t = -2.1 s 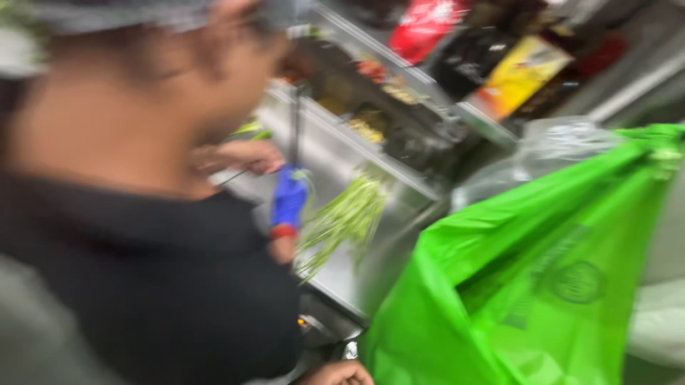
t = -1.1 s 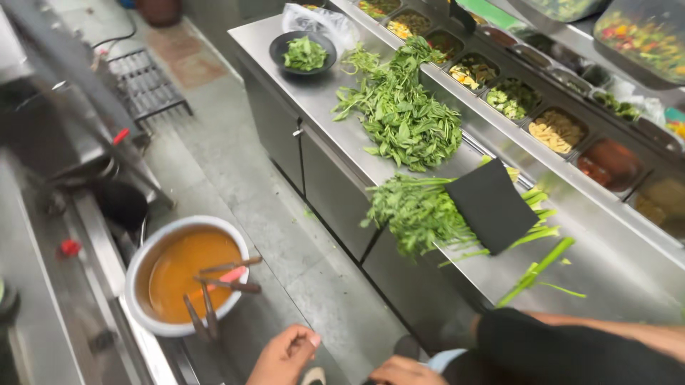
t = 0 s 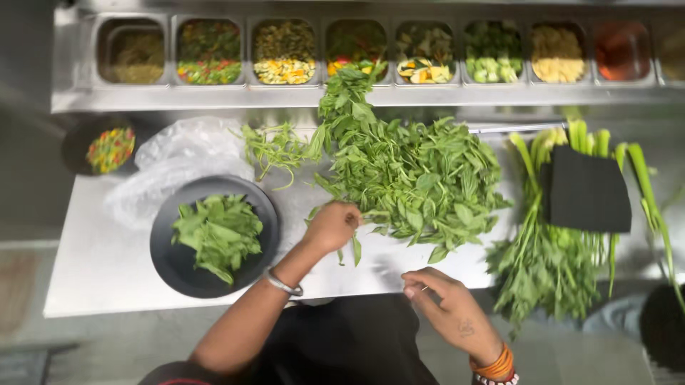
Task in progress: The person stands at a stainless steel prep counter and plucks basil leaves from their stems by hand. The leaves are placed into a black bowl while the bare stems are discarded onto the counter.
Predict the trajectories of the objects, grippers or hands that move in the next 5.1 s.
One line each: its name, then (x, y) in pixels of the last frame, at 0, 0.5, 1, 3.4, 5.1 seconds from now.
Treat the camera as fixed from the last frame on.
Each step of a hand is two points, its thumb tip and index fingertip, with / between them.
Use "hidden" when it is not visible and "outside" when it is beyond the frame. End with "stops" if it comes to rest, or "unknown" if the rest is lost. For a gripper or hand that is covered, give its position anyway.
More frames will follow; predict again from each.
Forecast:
thin-stemmed basil sprig: (349, 233) (363, 224) (371, 239) hidden hidden
left hand: (359, 223)/(362, 222) (373, 207)/(373, 208) (380, 223)/(382, 226) (388, 198)/(387, 197) (411, 217)/(409, 215)
right hand: (410, 295)/(407, 283) (384, 235)/(387, 226) (398, 224)/(393, 224) (405, 231)/(402, 231) unknown

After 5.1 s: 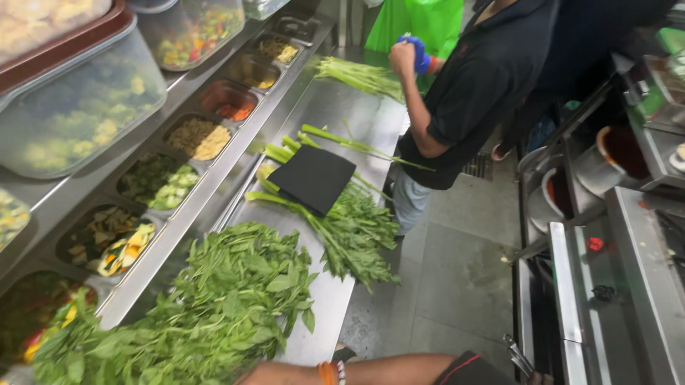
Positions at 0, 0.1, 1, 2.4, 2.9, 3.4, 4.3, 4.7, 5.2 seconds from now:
left hand: (237, 367)/(235, 366) (229, 377)/(227, 374) outside outside outside outside outside outside outside

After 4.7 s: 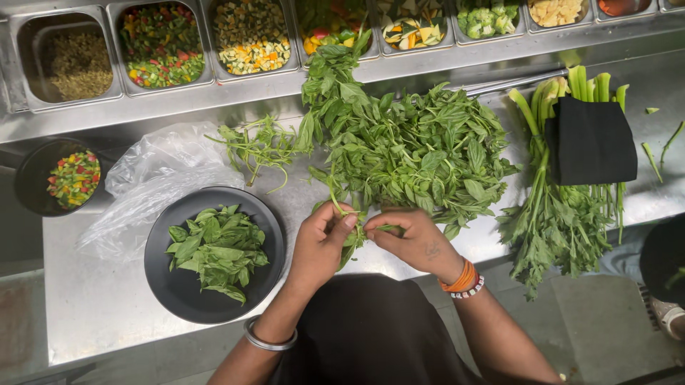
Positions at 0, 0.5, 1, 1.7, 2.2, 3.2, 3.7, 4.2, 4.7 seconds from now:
thin-stemmed basil sprig: (350, 227) (351, 220) (360, 230) (342, 228) (343, 241) (287, 223) (231, 220) (249, 223) (227, 225)
left hand: (355, 217)/(355, 216) (362, 228)/(358, 228) (362, 234)/(360, 228) (340, 231)/(343, 218) (341, 239)/(344, 228) (285, 222)/(287, 215) (222, 229)/(231, 217) (245, 229)/(251, 222) (223, 221)/(232, 229)
right hand: (372, 236)/(366, 230) (370, 240)/(372, 234) (377, 231)/(375, 232) (399, 214)/(387, 209) (367, 245)/(360, 237) (372, 245)/(385, 245) (280, 222)/(272, 210) (276, 237)/(277, 235) (328, 230)/(315, 228)

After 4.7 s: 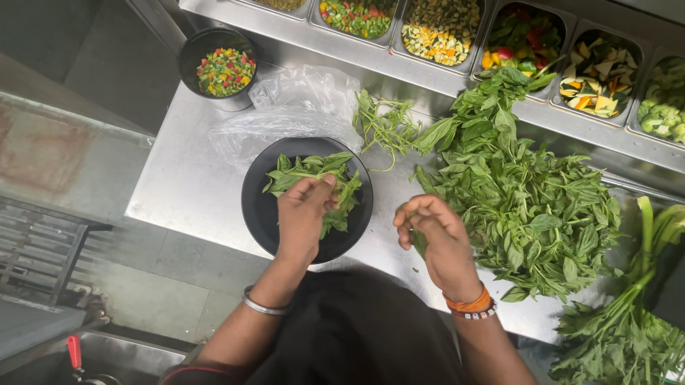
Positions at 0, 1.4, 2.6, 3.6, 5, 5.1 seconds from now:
thin-stemmed basil sprig: (332, 184) (346, 176) (356, 198) (353, 195) (366, 173) (382, 139)
left hand: (330, 179)/(334, 189) (348, 183)/(349, 175) (354, 210)/(359, 189) (358, 196)/(359, 192) (368, 180)/(363, 184) (378, 139)/(377, 144)
right hand: (416, 220)/(407, 214) (367, 199)/(363, 196) (367, 218)/(366, 201) (368, 218)/(370, 206) (434, 206)/(432, 200) (448, 222)/(445, 219)

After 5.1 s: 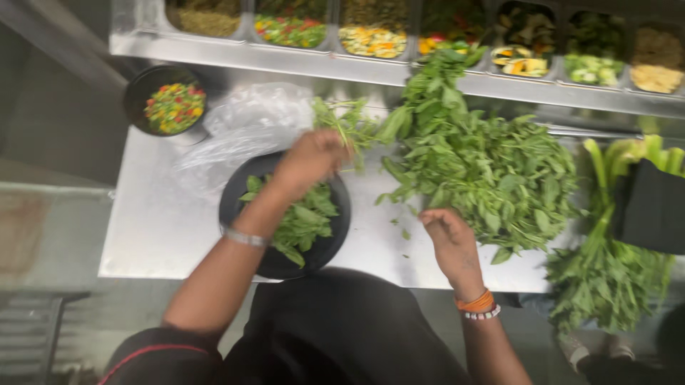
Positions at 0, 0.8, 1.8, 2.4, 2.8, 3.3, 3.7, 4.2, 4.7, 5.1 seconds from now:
leafy basil sprig: hidden hidden hidden hidden hidden (559, 119) (548, 129) (483, 131) (473, 144) (437, 178)
small bunch of basil: (439, 81) (455, 48) (491, 93) hidden hidden hidden hidden hidden hidden hidden
left hand: (343, 145)/(342, 149) (392, 207)/(390, 200) (396, 210)/(395, 207) (392, 209)/(392, 205) (394, 210)/(394, 207) (404, 204)/(401, 200) (468, 164)/(470, 162) (490, 113)/(495, 105) (484, 135)/(484, 123) (456, 179)/(456, 178)
right hand: (424, 219)/(421, 216) (443, 72)/(450, 64) (513, 149)/(511, 146) (506, 174)/(523, 184) (521, 113)/(515, 99) (572, 111)/(579, 101) (575, 145)/(575, 132) (539, 161)/(546, 150) (497, 147)/(493, 139) (472, 172)/(465, 175)

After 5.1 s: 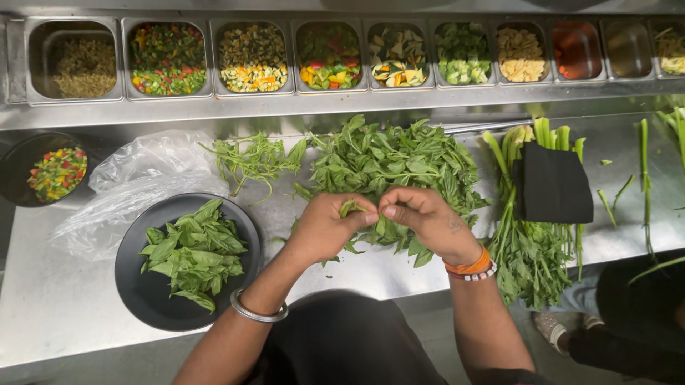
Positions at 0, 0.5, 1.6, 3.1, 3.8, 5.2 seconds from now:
leafy basil sprig: (355, 219) (342, 247) (341, 253) (338, 269) stops
left hand: (373, 218)/(374, 217) (350, 217)/(356, 215) (353, 237)/(356, 234) (355, 244)/(359, 238) (344, 243)/(347, 235) (353, 272)/(351, 264)
right hand: (386, 211)/(381, 214) (398, 223)/(386, 211) (383, 228)/(368, 235) (368, 239)/(361, 242) (368, 248)/(367, 250) (359, 254)/(357, 259)

